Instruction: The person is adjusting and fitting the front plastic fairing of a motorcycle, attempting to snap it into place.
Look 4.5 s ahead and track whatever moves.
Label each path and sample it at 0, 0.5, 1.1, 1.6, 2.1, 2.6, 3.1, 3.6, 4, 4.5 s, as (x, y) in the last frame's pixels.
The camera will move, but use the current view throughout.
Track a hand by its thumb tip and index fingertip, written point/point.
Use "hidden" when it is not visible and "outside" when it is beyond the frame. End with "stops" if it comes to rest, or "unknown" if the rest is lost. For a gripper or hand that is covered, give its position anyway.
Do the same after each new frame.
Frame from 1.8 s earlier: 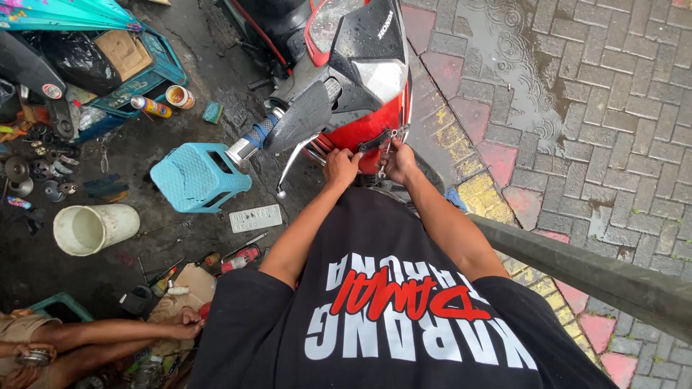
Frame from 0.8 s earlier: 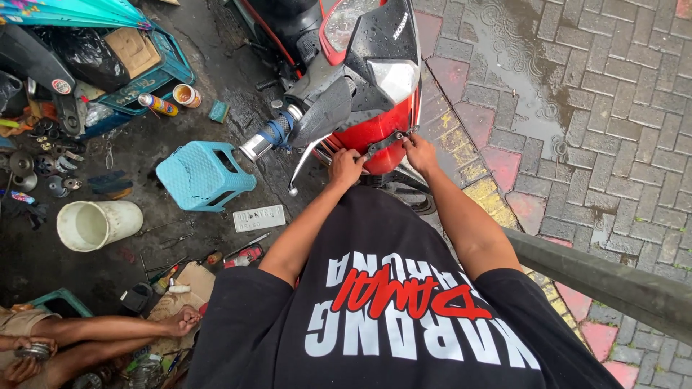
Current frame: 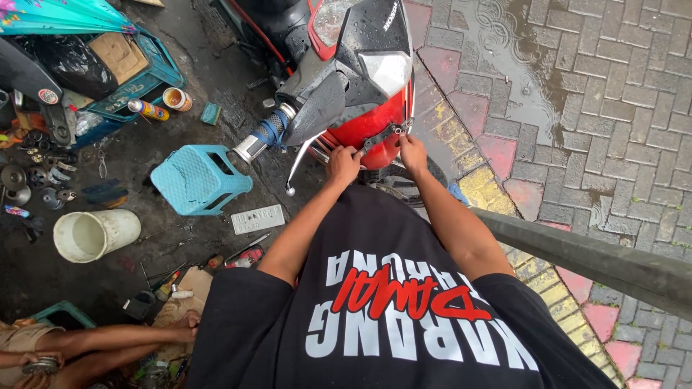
small metal wrench: (402, 136) (399, 133) (399, 142) (404, 135) (402, 135) (399, 133) (397, 133) (404, 135) (405, 137) (404, 121)
left hand: (361, 153)/(356, 152) (360, 154)/(354, 152) (361, 153)/(355, 152) (358, 153)/(354, 151) (330, 154)/(332, 156) (205, 128)/(209, 114) (277, 102)/(262, 95) (270, 96)/(269, 102) (268, 94)/(271, 92) (355, 165)/(353, 165)
right hand: (399, 132)/(394, 143) (397, 131)/(394, 140) (404, 130)/(394, 137) (401, 136)/(402, 130) (399, 135)/(402, 125) (394, 133)/(396, 136) (392, 135)/(394, 132) (400, 138)/(401, 137) (399, 133)/(402, 139) (390, 120)/(395, 116)

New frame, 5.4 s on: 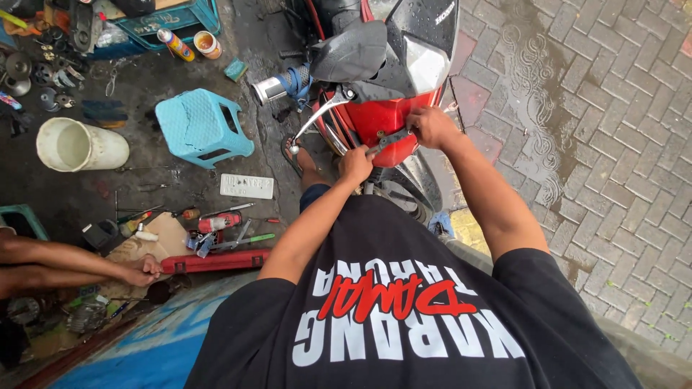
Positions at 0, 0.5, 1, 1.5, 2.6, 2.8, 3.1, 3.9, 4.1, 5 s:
left hand: (375, 154)/(369, 152) (366, 146)/(360, 144) stops

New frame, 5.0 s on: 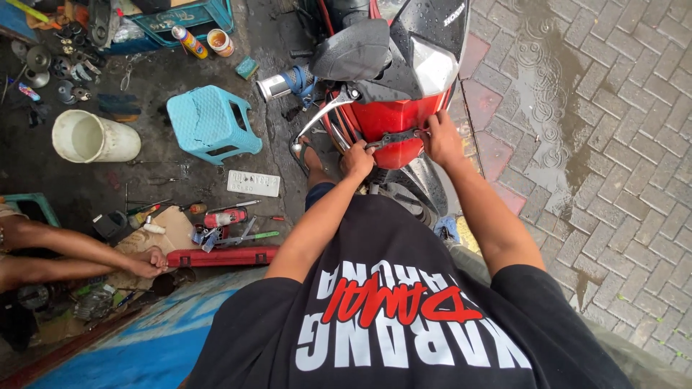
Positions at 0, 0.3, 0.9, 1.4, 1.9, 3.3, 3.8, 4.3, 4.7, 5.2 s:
small metal wrench: (425, 132) (424, 139) (422, 135) (427, 136) (424, 139) (426, 137) (426, 138) (411, 155) (427, 142) (425, 138)
right hand: (419, 134)/(427, 124) (418, 133)/(419, 145) (418, 136)/(424, 130) (416, 135)/(437, 129) (418, 138)/(422, 144) (417, 134)/(421, 142) (420, 136)/(432, 132) (418, 135)/(412, 146) (421, 139)/(422, 142) (419, 135)/(423, 141)

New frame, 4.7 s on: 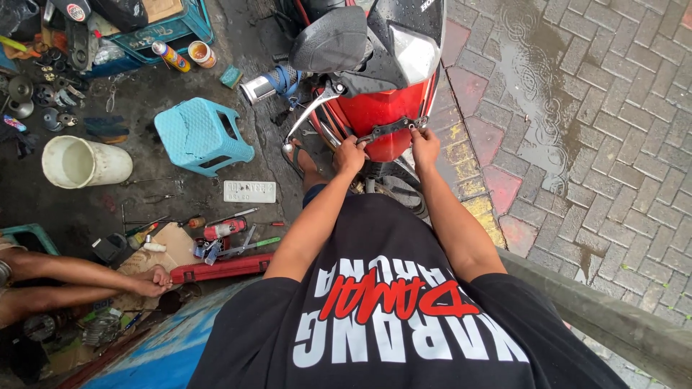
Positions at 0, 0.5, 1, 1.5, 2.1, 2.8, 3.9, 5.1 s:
small metal wrench: (416, 130) (414, 126) (402, 140) (415, 127) (410, 128) (412, 129) (393, 140) (407, 129)
right hand: (411, 128)/(412, 131) (408, 123)/(413, 129) (410, 124)/(393, 139) (414, 126)/(407, 131) (407, 126)/(402, 137) (410, 127)/(402, 141) (404, 125)/(389, 134) (405, 125)/(395, 136)

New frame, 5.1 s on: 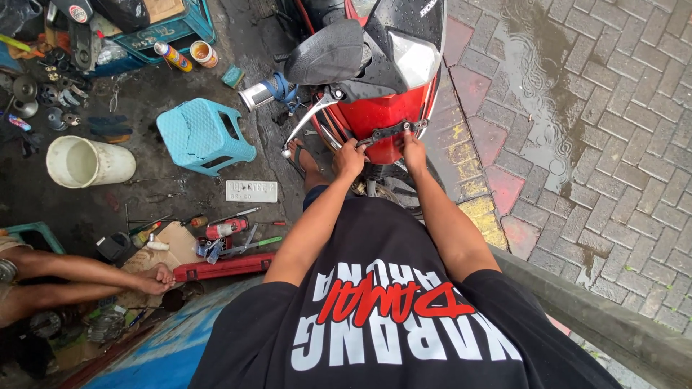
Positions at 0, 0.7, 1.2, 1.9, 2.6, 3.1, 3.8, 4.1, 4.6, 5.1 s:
small metal wrench: (408, 133) (411, 133) (408, 132) (393, 134) (406, 131) (412, 127) (407, 131) (390, 139) (411, 130) (409, 131)

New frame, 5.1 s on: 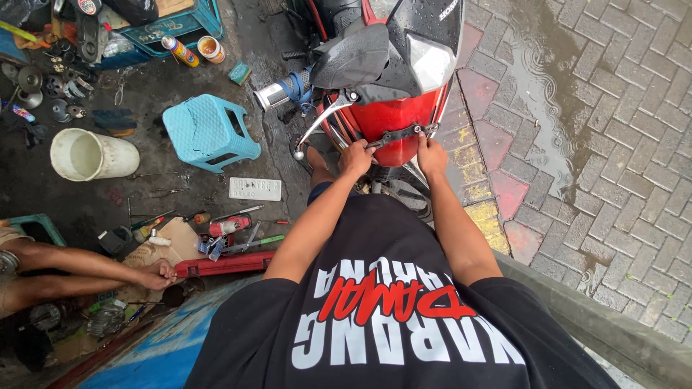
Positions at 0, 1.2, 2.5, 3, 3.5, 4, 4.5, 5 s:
small metal wrench: (421, 135) (421, 135) (421, 134) (402, 145) (418, 134) (420, 135) (402, 144) (416, 136)
right hand: (419, 132)/(420, 147) (420, 132)/(419, 149) (421, 132)/(425, 148) (414, 136)/(395, 145) (418, 131)/(409, 148) (420, 133)/(416, 150) (413, 135)/(395, 144) (416, 136)/(408, 153)

